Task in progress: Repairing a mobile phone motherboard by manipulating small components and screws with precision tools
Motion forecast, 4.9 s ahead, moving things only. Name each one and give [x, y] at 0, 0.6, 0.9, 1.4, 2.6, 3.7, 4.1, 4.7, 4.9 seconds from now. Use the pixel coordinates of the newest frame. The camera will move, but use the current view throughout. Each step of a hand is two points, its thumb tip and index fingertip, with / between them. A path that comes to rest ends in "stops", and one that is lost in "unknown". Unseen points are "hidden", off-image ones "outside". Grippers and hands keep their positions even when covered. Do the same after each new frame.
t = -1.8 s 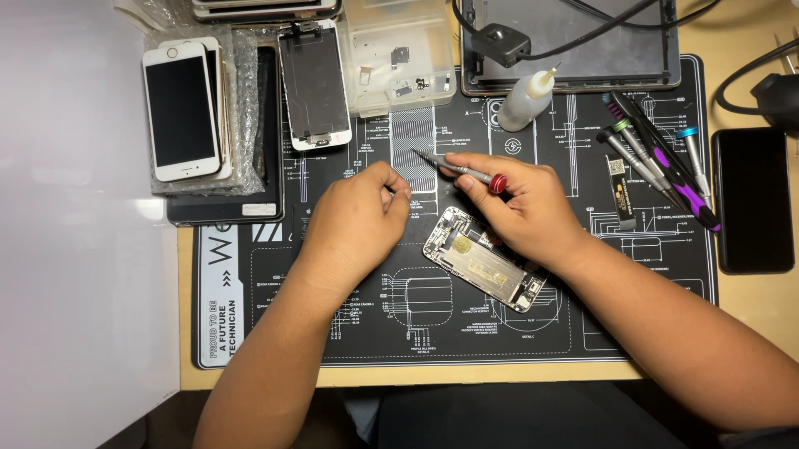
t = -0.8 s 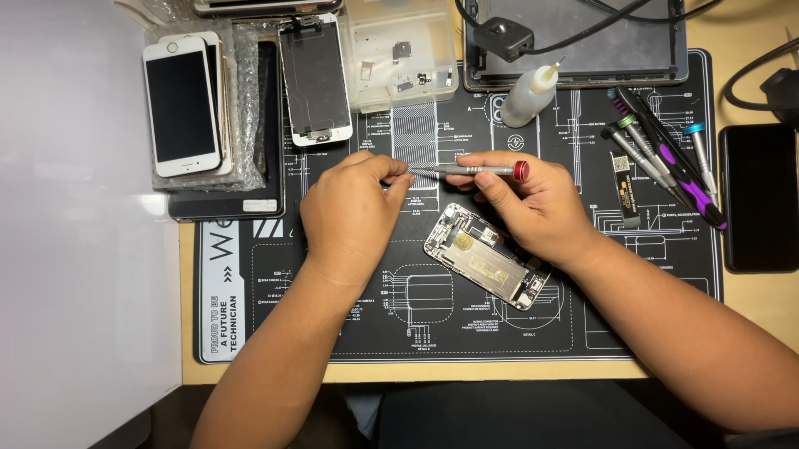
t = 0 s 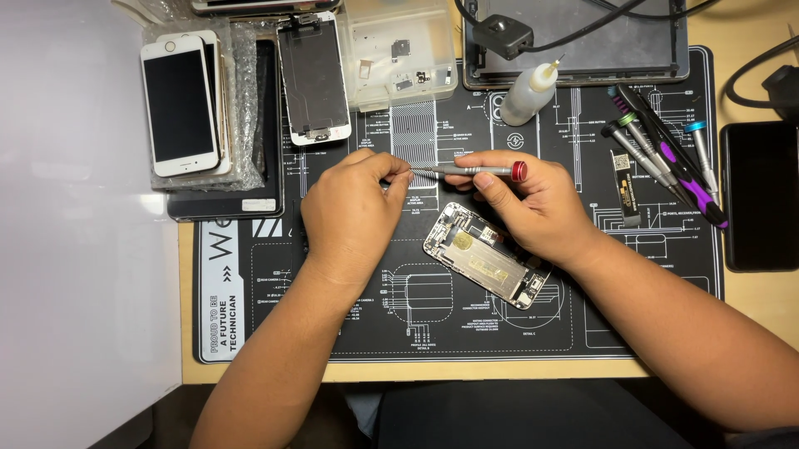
opened phone chassis with exposed motherboard: [487, 256] [487, 256] [487, 256] [487, 256] [474, 235] stops
silver screwdriver with red cap: [468, 171] [468, 171] [467, 171] [480, 167] [554, 155] [462, 223] [461, 224] [472, 217] [483, 227]
left hand: [402, 179]/[404, 174] [403, 179]/[405, 175] [404, 180]/[407, 175] [402, 181]/[403, 170] [453, 266]/[426, 196] [420, 277]/[409, 207] stops
right hand: [476, 174]/[457, 161] [475, 174]/[459, 163] [474, 175]/[457, 164] [487, 171]/[470, 159] [563, 165]/[558, 148] [470, 226]/[456, 219] [467, 226]/[454, 219] [477, 221]/[465, 213] [490, 229]/[482, 225]

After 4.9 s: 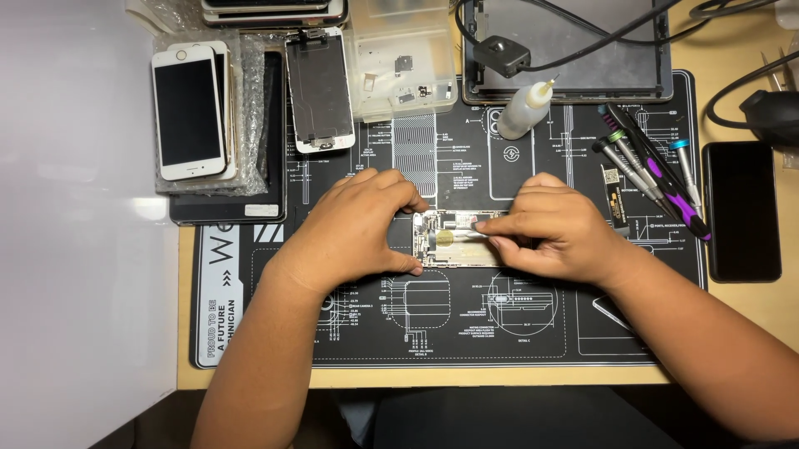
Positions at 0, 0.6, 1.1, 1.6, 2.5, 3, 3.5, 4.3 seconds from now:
silver screwdriver with red cap: [482, 234] [487, 248] [499, 208] stops
left hand: [421, 281]/[411, 215] [420, 280]/[411, 215] [451, 222]/[451, 202] [450, 210]/[451, 203] [447, 212]/[449, 206] stops
right hand: [488, 237]/[481, 233] [495, 247]/[485, 243] [507, 209]/[496, 204] stops

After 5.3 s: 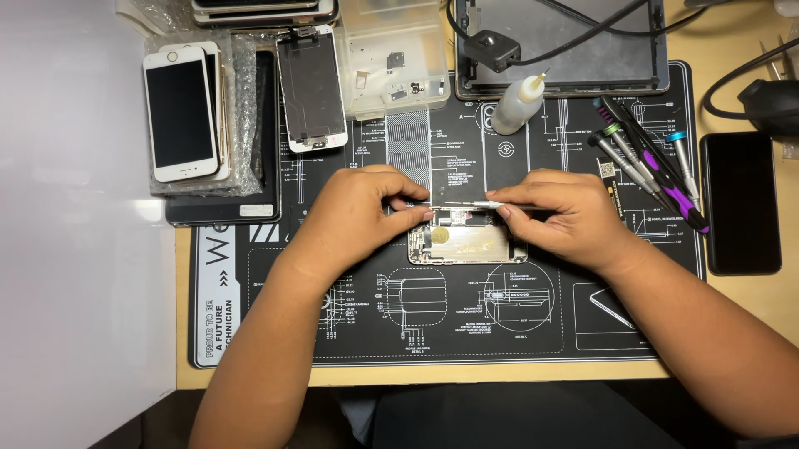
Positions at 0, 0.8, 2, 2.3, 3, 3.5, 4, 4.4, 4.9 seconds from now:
silver screwdriver with red cap: [497, 205] [490, 219] [455, 231] stops
left hand: [423, 215]/[425, 199] [405, 273]/[406, 213] [408, 272]/[407, 216] stops
right hand: [500, 206]/[490, 200] [486, 218]/[479, 208] [463, 231]/[453, 227] [462, 231]/[453, 227] [463, 230]/[452, 227] [457, 234]/[451, 227] [452, 237]/[442, 214] [450, 238]/[443, 217] [448, 238]/[451, 226]

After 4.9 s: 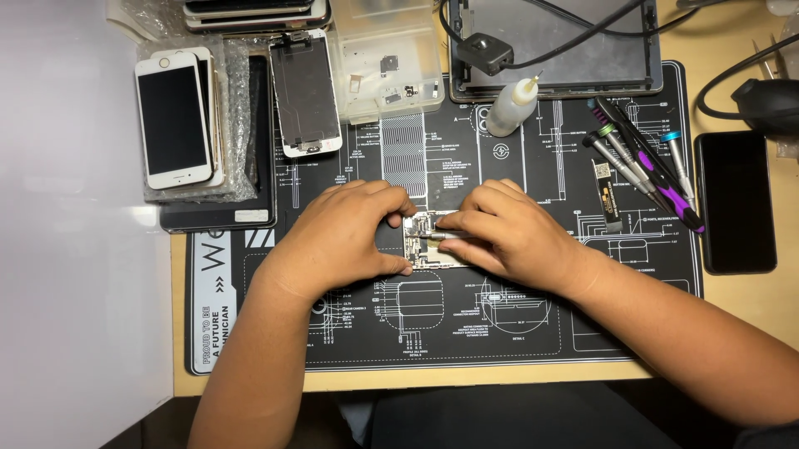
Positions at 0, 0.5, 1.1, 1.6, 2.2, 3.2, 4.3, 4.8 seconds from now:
opened phone chassis with exposed motherboard: [458, 241] [456, 241] [457, 242] [457, 241] [460, 240] [459, 228] stops
silver screwdriver with red cap: [451, 234] [440, 235] [442, 233] [440, 232] [454, 218] [570, 190] [602, 179] [591, 184]
left hand: [409, 274]/[402, 224] [407, 275]/[402, 225] [407, 275]/[403, 225] [406, 275]/[402, 224] [406, 274]/[403, 221] [402, 261]/[405, 207] [409, 270]/[404, 200] [409, 265]/[415, 202]
right hand: [444, 241]/[446, 229] [440, 243]/[446, 232] [442, 235]/[454, 234] [441, 235]/[452, 234] [458, 217]/[467, 216] [556, 197]/[551, 195] [610, 189]/[587, 172] [566, 206]/[585, 209]

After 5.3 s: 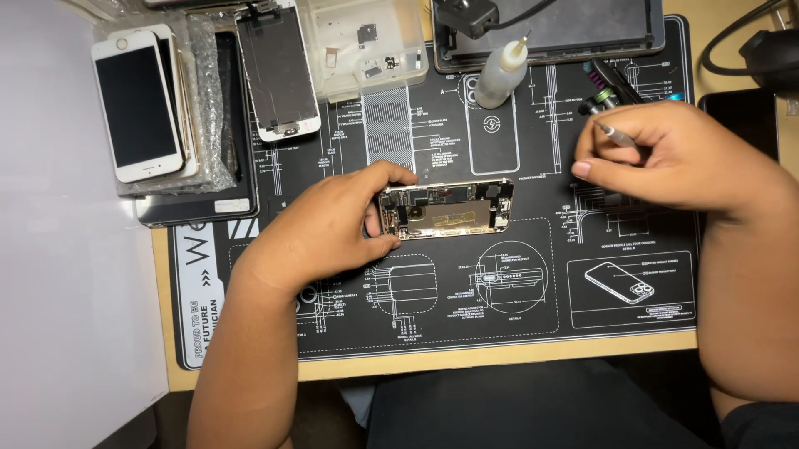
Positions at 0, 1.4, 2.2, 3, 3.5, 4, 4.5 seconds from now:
opened phone chassis with exposed motherboard: [446, 210] [431, 254] [415, 275] [425, 221] [425, 214] [424, 204] [423, 203]
silver screwdriver with red cap: [622, 138] [691, 161] [664, 170] [645, 170] [615, 178] [578, 166] [555, 161]
left hand: [393, 245]/[412, 185] [365, 254]/[392, 237] [354, 252]/[376, 243] [364, 238]/[362, 225] [359, 220]/[358, 208] [367, 212]/[379, 176] [360, 205]/[379, 172]
right hand: [577, 173]/[609, 181] [677, 174]/[667, 162] [654, 188]/[644, 173] [645, 188]/[632, 179] [614, 193]/[603, 189] [585, 192]/[565, 181] [559, 182]/[545, 172]

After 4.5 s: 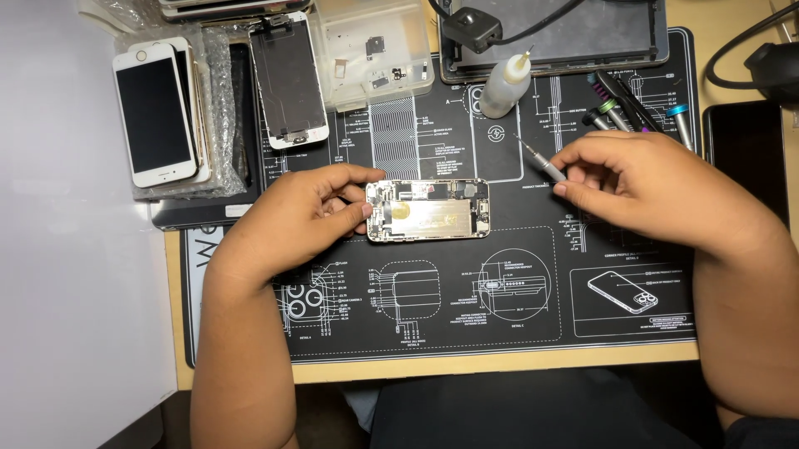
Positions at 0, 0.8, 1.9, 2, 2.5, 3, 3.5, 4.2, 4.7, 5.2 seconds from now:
silver screwdriver with red cap: [556, 173] [557, 144] [574, 137] stops
silver screwdriver with green cap: [619, 121] [619, 121] [625, 127] [625, 122] [543, 185] [472, 166] [475, 162] [482, 163] stops
left hand: [367, 212]/[385, 180] [371, 217]/[378, 189] [357, 181]/[351, 209] [356, 181]/[347, 213] [355, 197]/[352, 220] [346, 184]/[332, 218] [348, 180]/[334, 210] [401, 181]/[402, 169] [404, 183]/[403, 174] [406, 184]/[405, 175]
right hand: [563, 191]/[550, 181] [560, 166]/[565, 147] [631, 130]/[640, 135] [626, 128]/[643, 129] [538, 179]/[541, 174] [490, 167]/[489, 161] [494, 166]/[488, 154] [494, 162]/[488, 153] [494, 166]/[490, 152] [496, 168]/[491, 154]

